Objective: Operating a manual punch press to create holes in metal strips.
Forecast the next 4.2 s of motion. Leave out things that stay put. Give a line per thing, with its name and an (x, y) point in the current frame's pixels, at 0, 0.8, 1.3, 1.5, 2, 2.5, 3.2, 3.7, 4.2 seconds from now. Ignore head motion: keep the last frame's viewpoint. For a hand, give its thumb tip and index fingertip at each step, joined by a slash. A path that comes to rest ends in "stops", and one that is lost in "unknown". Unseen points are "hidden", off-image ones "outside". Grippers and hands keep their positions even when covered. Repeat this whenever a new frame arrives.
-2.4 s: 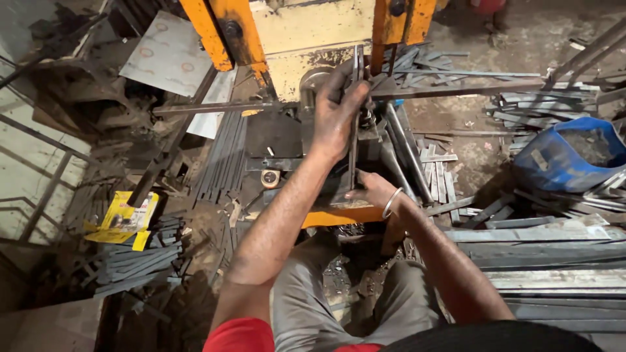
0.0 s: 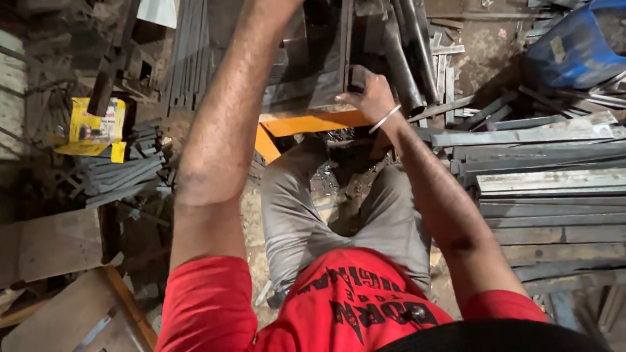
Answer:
rusty flat metal strip: (345, 41) (345, 16) outside outside (240, 71) (286, 67) (295, 68) (447, 84) outside
blue-gray flat metal strip: hidden hidden hidden hidden hidden hidden (327, 110) (275, 59) (275, 59)
right hand: (337, 97)/(346, 71) (333, 95)/(355, 81) (337, 90)/(351, 84) (335, 90)/(349, 81) (324, 138)/(346, 99) (331, 120)/(357, 102) (339, 107)/(360, 81) (495, 119)/(512, 89) (511, 3)/outside

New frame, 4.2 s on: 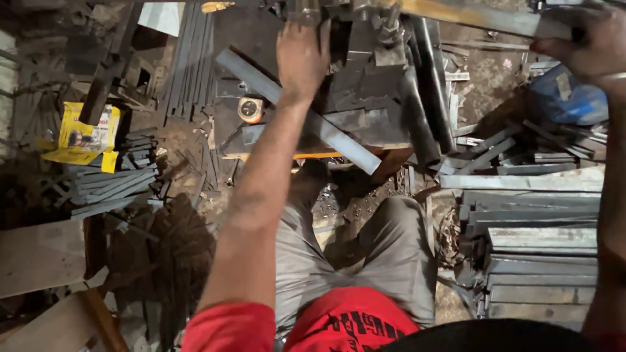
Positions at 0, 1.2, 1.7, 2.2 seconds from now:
left hand: (329, 20)/(314, 16) (336, 20)/outside (339, 16)/outside (337, 9)/(325, 1)

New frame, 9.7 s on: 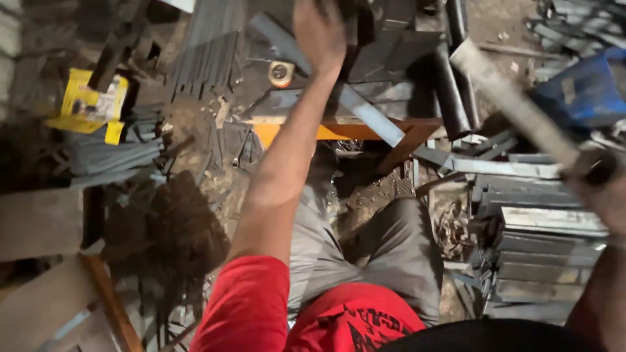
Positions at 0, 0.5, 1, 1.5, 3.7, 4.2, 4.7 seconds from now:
rusty flat metal strip: hidden (295, 96) (264, 82) (271, 76) (295, 36) stops
blue-gray flat metal strip: (340, 91) (340, 91) (328, 79) (349, 101) hidden outside outside
left hand: (326, 2)/(312, 1) (268, 82)/(256, 81) (286, 89)/(289, 89) (288, 84)/(289, 84) outside outside outside

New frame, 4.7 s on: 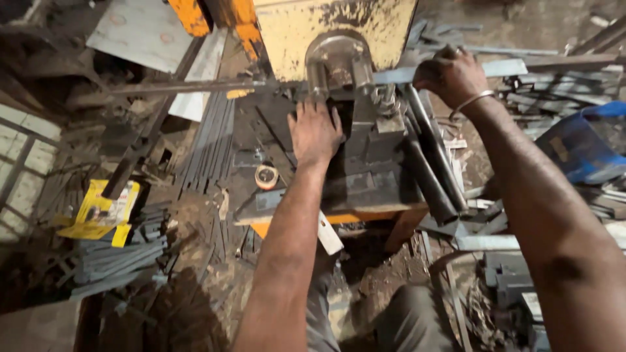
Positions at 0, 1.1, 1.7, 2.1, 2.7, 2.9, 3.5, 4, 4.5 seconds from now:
blue-gray flat metal strip: (416, 74) (414, 71) (422, 68) (416, 77) (446, 83) (514, 89) (560, 98) (490, 76) (443, 73)
left hand: (335, 110)/(319, 104) (339, 106)/(321, 94) (340, 106)/(325, 98) (336, 113)/(319, 103) (339, 109)/(324, 102) (341, 108)/(326, 104) (339, 111)/(323, 104) (340, 105)/(325, 97) (343, 107)/(336, 84)
right hand: (414, 87)/(420, 71) (416, 81)/(420, 72) (424, 79)/(428, 68) (420, 88)/(425, 72) (451, 84)/(451, 82) (526, 98)/(520, 99) (581, 81)/(591, 79) (477, 72)/(482, 77) (422, 70)/(430, 71)

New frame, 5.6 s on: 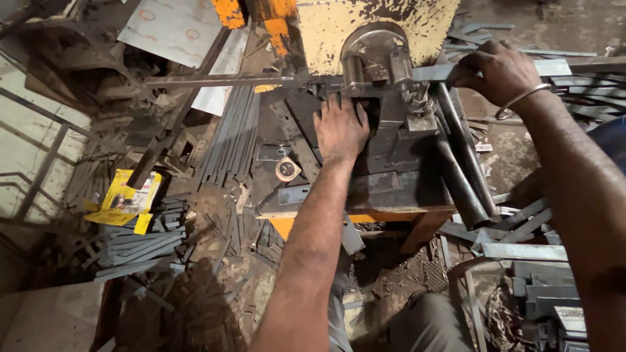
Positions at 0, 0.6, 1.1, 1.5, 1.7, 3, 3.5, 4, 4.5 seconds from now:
blue-gray flat metal strip: (448, 72) (448, 72) (446, 71) (444, 69) (443, 70) (445, 71) (442, 66) (476, 85) (567, 106)
right hand: (455, 85)/(463, 68) (449, 84)/(458, 70) (447, 85)/(455, 63) (450, 82)/(458, 63) (450, 84)/(458, 67) (450, 81)/(460, 66) (440, 82)/(452, 52) (497, 100)/(505, 72) (578, 124)/(591, 91)

